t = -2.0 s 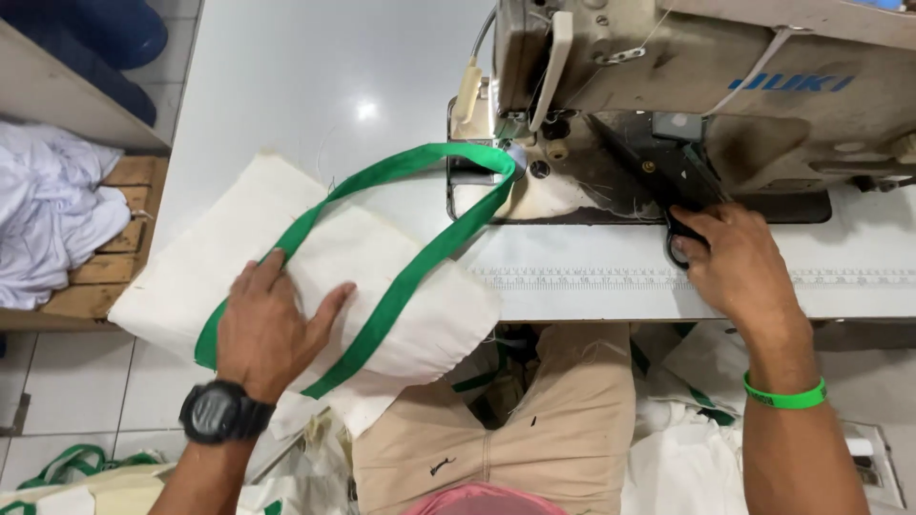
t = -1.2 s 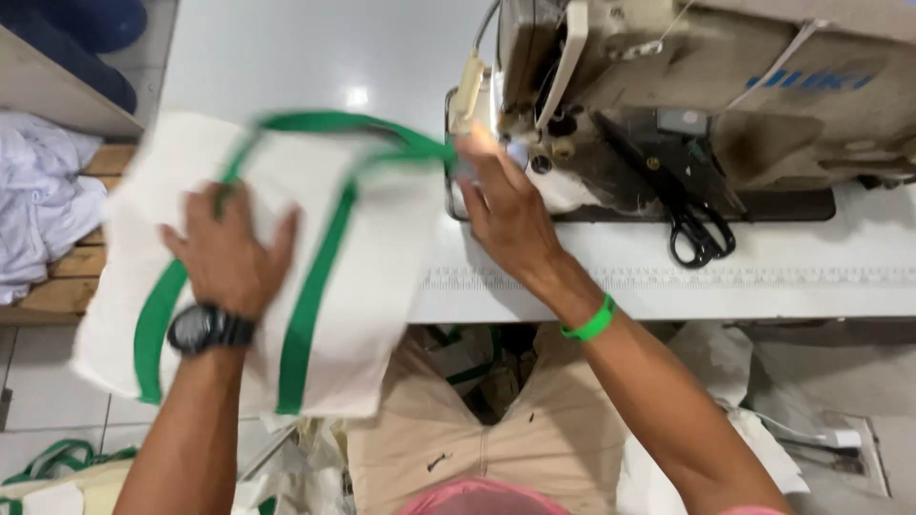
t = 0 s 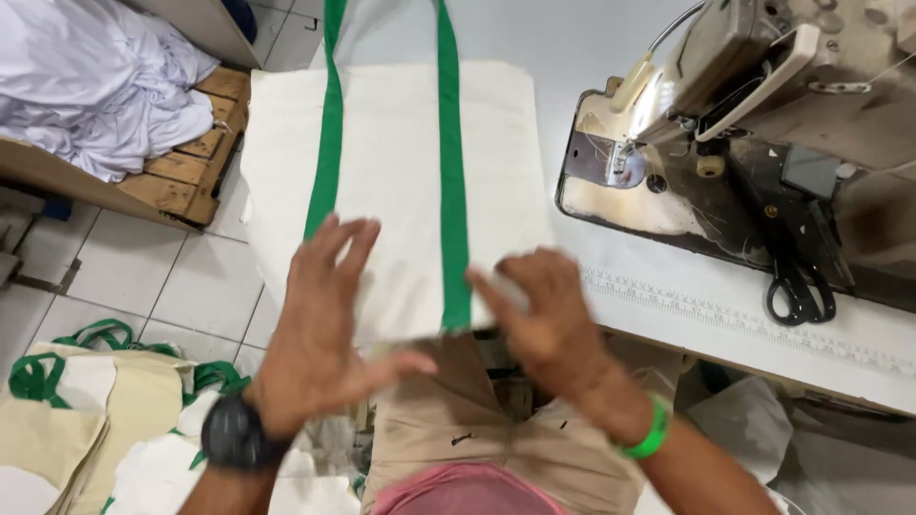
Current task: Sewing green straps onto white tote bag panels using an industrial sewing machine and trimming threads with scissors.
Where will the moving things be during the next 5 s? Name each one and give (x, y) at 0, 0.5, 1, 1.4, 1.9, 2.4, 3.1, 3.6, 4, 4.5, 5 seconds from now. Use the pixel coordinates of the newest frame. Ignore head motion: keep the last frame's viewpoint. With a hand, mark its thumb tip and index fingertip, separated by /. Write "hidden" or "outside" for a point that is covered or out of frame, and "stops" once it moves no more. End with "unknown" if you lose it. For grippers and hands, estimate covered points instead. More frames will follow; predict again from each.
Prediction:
white and cream tote bag with green straps: (394, 200) (366, 55) outside (347, 48) (394, 52) outside (419, 181) (433, 189) (445, 194) (442, 186) (445, 185)
left hand: (408, 335)/(354, 218) outside/(46, 7) unknown

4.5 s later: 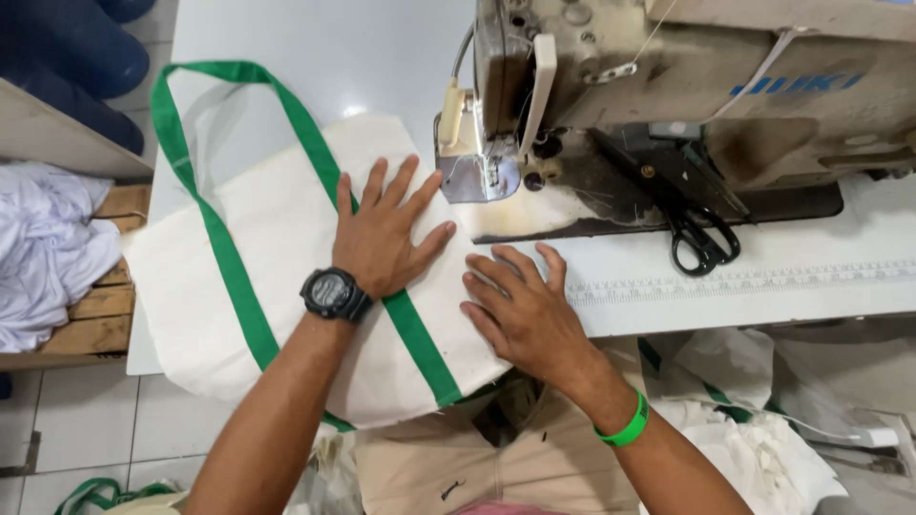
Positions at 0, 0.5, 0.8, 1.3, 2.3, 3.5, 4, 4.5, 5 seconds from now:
white and cream tote bag with green straps: (315, 272) (315, 272) (331, 256) (347, 209) (344, 205) (353, 210) (350, 201) (348, 197) (353, 203)
left hand: (449, 231)/(440, 179) (463, 253)/(450, 231) (478, 242)/(472, 211) (490, 205)/(486, 170) (493, 207)/(487, 177) (511, 223)/(486, 175) (512, 221)/(487, 172) (511, 222)/(486, 170) (494, 259)/(494, 237)
right hand: (465, 308)/(464, 282) (460, 325)/(462, 294) (469, 308)/(476, 276) (473, 266)/(487, 235) (469, 268)/(481, 237) (753, 204)/(844, 161) (729, 216)/(828, 159) (741, 212)/(774, 199) (522, 337)/(522, 304)

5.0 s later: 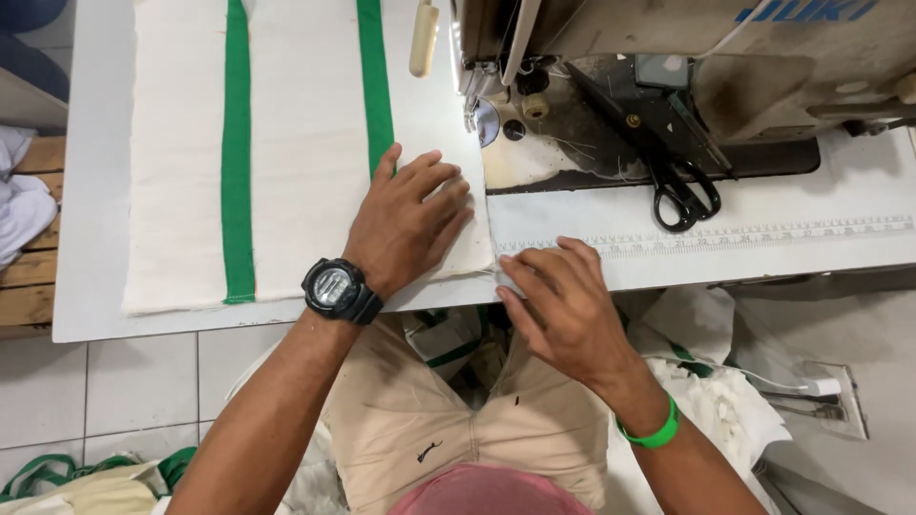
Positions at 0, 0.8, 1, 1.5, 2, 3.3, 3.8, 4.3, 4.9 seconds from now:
white and cream tote bag with green straps: (308, 143) (304, 118) (303, 103) (300, 50) (297, 12) outside outside (201, 26) (322, 357)
large black scissors: (641, 134) (641, 134) (641, 134) (641, 134) (641, 134) (641, 134) (641, 134) (641, 134) (633, 171)
left hand: (469, 211)/(469, 185) (472, 233)/(474, 194) (469, 213)/(466, 181) (462, 164)/(457, 126) (452, 110)/(449, 83) (449, 99)/(445, 94) (441, 81)/(444, 38) (379, 38)/(379, 7) (342, 242)/(332, 203)
right hand: (498, 293)/(499, 257) (469, 289)/(469, 257) (465, 266)/(474, 240) (463, 209)/(466, 184) (462, 189)/(471, 142) (808, 150)/(818, 138) unknown

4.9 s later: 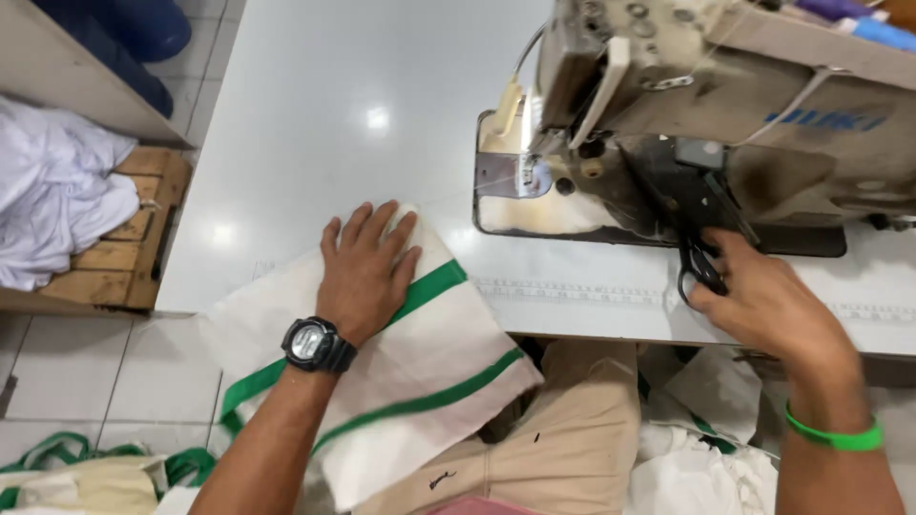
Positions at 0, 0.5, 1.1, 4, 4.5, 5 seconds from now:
white and cream tote bag with green straps: (379, 351) (366, 349) (352, 329) (344, 239) hidden hidden
large black scissors: (676, 225) (531, 345) (478, 291) (663, 218) stops
left hand: (414, 252)/(411, 218) (423, 270)/(405, 232) (421, 267)/(394, 222) unknown
right hand: (696, 291)/(711, 233) (575, 401)/(574, 395) (495, 347)/(501, 329) (875, 262)/(872, 105) unknown

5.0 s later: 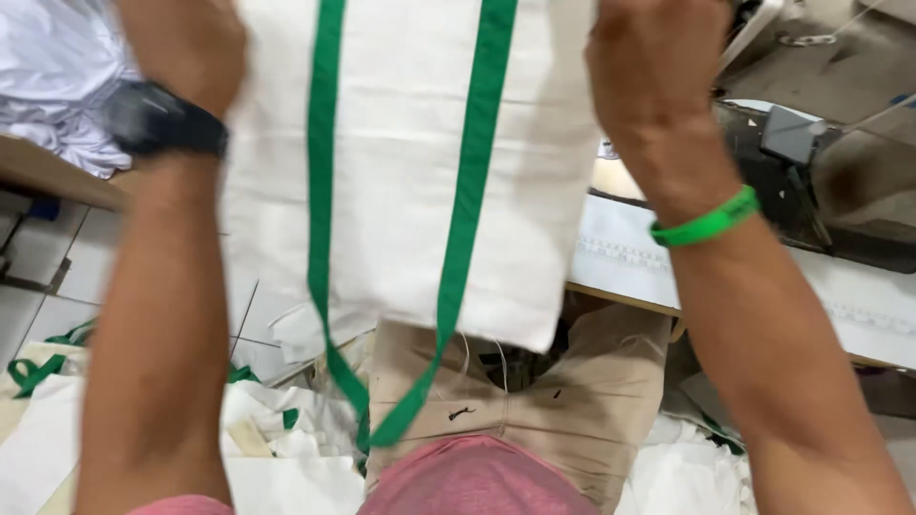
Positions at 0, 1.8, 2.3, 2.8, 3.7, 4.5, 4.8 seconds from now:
white and cream tote bag with green straps: hidden hidden (397, 31) (420, 192) (412, 182) stops

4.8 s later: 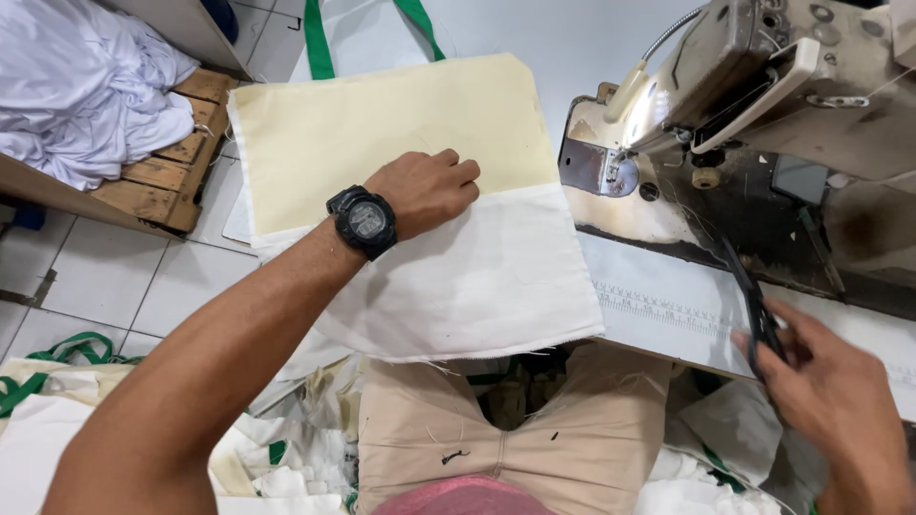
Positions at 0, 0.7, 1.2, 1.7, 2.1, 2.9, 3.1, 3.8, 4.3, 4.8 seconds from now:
white and cream tote bag with green straps: (408, 212) (419, 210) (415, 207) (413, 204) (413, 212) (413, 212) (413, 212) (398, 189) (370, 181) (368, 175)
large black scissors: (741, 279) (527, 322) (504, 288) (497, 274) (561, 274) (500, 311) (469, 313) (667, 318) (705, 324) (760, 290)
left hand: (442, 183)/(447, 197) (460, 199)/(462, 213) (464, 216)/(459, 224) (460, 224)/(458, 232) (318, 148)/(345, 141) (395, 198)/(381, 204) (368, 191)/(367, 201) (507, 271)/(510, 209) (514, 147)/(538, 97) (477, 193)/(465, 136)
right hand: (745, 344)/(771, 307) (599, 392)/(552, 371) (561, 346)/(525, 333) (542, 338)/(522, 330) (588, 386)/(593, 326) (572, 394)/(527, 364) (528, 372)/(489, 358) (720, 424)/(686, 381) (737, 427)/(725, 393) (748, 361)/(772, 337)

